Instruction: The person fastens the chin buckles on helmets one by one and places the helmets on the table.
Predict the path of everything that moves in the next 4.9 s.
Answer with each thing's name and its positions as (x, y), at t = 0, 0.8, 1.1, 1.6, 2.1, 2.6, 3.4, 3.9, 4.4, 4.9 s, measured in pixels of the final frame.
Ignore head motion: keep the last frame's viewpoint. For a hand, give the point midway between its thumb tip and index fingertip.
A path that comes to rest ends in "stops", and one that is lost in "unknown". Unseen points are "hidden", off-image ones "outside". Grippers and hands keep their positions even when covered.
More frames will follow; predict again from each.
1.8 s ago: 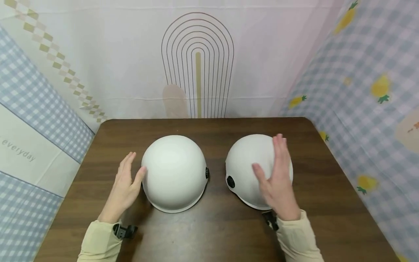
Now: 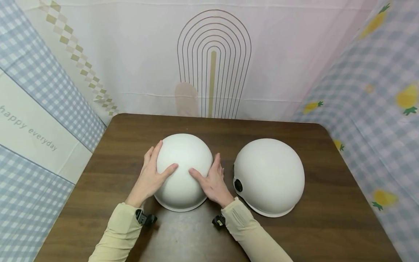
left hand: (170, 153) (170, 153) (169, 153) (166, 151) (164, 150) (163, 150) (161, 150) (159, 150) (162, 147) (163, 150)
right hand: (207, 159) (205, 160) (204, 158) (201, 155) (200, 153) (200, 152) (200, 153) (200, 153) (199, 153) (196, 154)

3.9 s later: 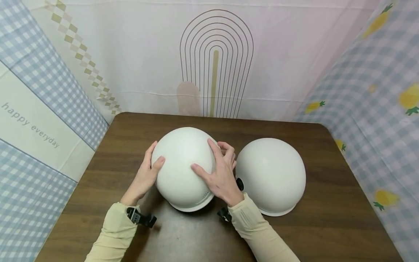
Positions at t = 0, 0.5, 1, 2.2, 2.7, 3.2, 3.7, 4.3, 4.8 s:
left hand: (162, 148) (164, 146) (165, 148) (165, 148) (165, 148) (163, 148) (164, 147) (163, 146) (177, 146)

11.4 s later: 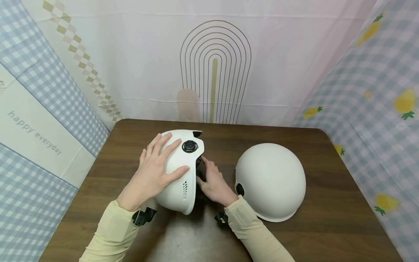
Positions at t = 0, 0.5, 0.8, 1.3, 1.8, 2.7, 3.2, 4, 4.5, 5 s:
left hand: (185, 154) (181, 155) (179, 155) (175, 154) (169, 153) (158, 154) (156, 152) (150, 165) (148, 170) (148, 173)
right hand: (200, 165) (193, 180) (194, 180) (193, 180) (192, 181) (196, 179) (198, 178) (203, 172) stops

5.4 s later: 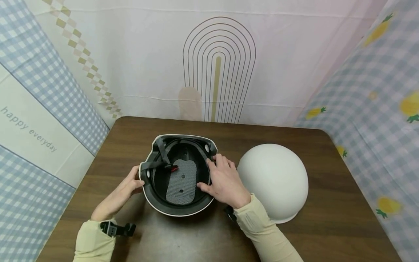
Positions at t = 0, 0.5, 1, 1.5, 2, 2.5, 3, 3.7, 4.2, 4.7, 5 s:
white helmet with chin strap: (179, 175) (179, 181) (181, 182) (180, 181) (179, 182) (179, 182) (178, 182) (177, 182) (179, 183) stops
left hand: (149, 174) (152, 161) (167, 166) (168, 170) (168, 170) (168, 169) (166, 170) (164, 171) (169, 173) (173, 166) (171, 162)
right hand: (204, 171) (204, 166) (226, 154) (230, 166) (222, 167) (246, 154) (275, 150) (302, 150) (320, 151) (288, 145) (260, 145)

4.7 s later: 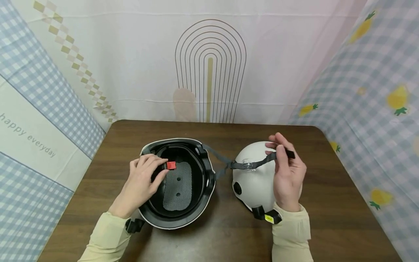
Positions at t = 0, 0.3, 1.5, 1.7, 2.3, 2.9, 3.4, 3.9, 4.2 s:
left hand: (169, 167) (166, 163) (166, 165) (167, 165) (173, 170) (174, 171) (177, 168) stops
right hand: (279, 142) (253, 143) (189, 167) (187, 168) (179, 168) stops

